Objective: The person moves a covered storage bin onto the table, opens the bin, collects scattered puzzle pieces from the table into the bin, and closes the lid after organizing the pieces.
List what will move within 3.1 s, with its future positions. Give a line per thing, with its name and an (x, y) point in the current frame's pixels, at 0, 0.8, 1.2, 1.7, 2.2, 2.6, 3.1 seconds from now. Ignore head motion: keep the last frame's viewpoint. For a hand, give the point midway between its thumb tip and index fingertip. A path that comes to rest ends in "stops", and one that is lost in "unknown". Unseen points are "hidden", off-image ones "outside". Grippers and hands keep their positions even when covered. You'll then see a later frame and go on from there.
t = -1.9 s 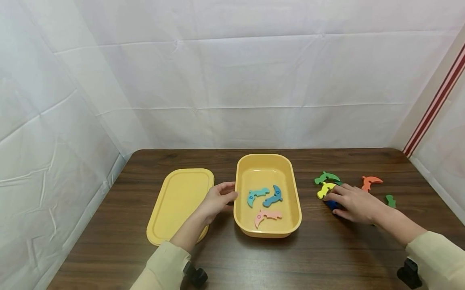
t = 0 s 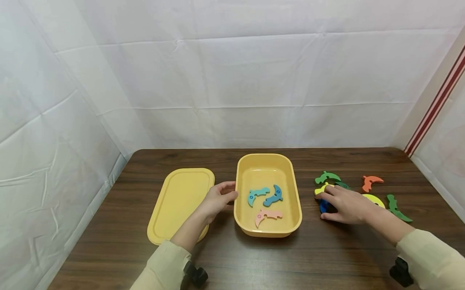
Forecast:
dark blue puzzle piece: (325, 206) (324, 206) (323, 207) (322, 207) (322, 201) (321, 192) (315, 184)
right hand: (309, 204) (314, 204) (313, 204) (312, 204) (313, 197) (313, 190) (307, 182)

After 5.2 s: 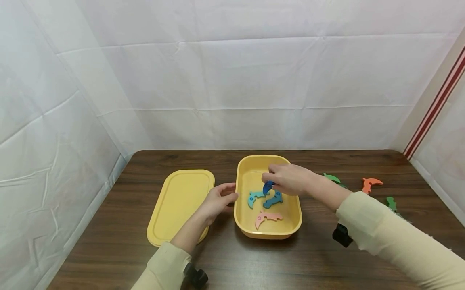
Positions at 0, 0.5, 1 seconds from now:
dark blue puzzle piece: (269, 186) (263, 192) (262, 197)
right hand: (263, 185) (258, 192) (257, 194)

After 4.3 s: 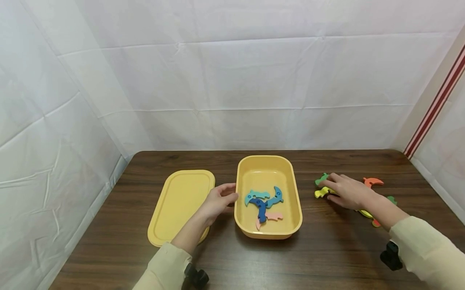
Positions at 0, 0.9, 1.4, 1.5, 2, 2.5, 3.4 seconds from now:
yellow curved puzzle piece: (323, 192) (321, 193) (319, 194) (319, 194) (319, 194) (318, 191) (313, 177)
right hand: (314, 189) (313, 191) (313, 191) (313, 191) (313, 191) (312, 188) (308, 175)

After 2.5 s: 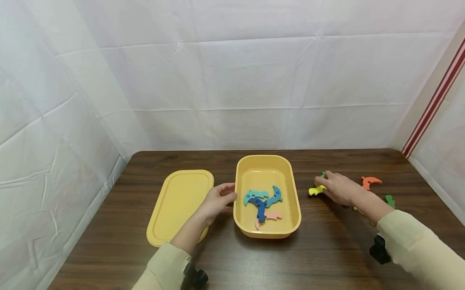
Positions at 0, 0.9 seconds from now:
yellow curved puzzle piece: (317, 190) (311, 176)
right hand: (311, 187) (306, 175)

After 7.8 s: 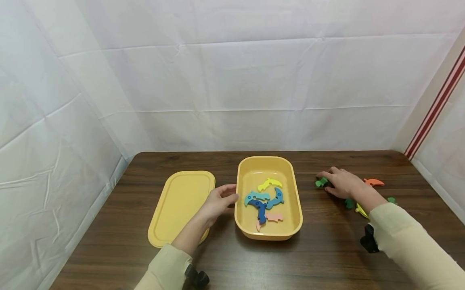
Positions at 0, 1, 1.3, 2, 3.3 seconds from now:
light green puzzle piece: (322, 182) (316, 184) (315, 184) (316, 180) (307, 176)
right hand: (312, 180) (309, 179) (309, 180) (310, 178) (302, 174)

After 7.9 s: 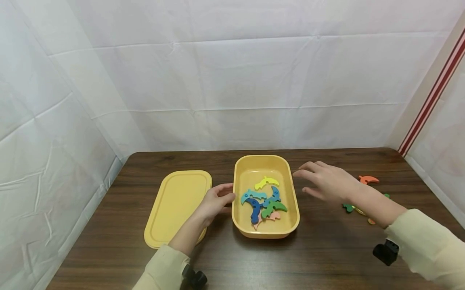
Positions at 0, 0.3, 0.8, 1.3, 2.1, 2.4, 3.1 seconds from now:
dark green puzzle piece: (348, 208) (348, 208) (348, 208) (348, 208) (336, 192) (335, 192) (331, 193)

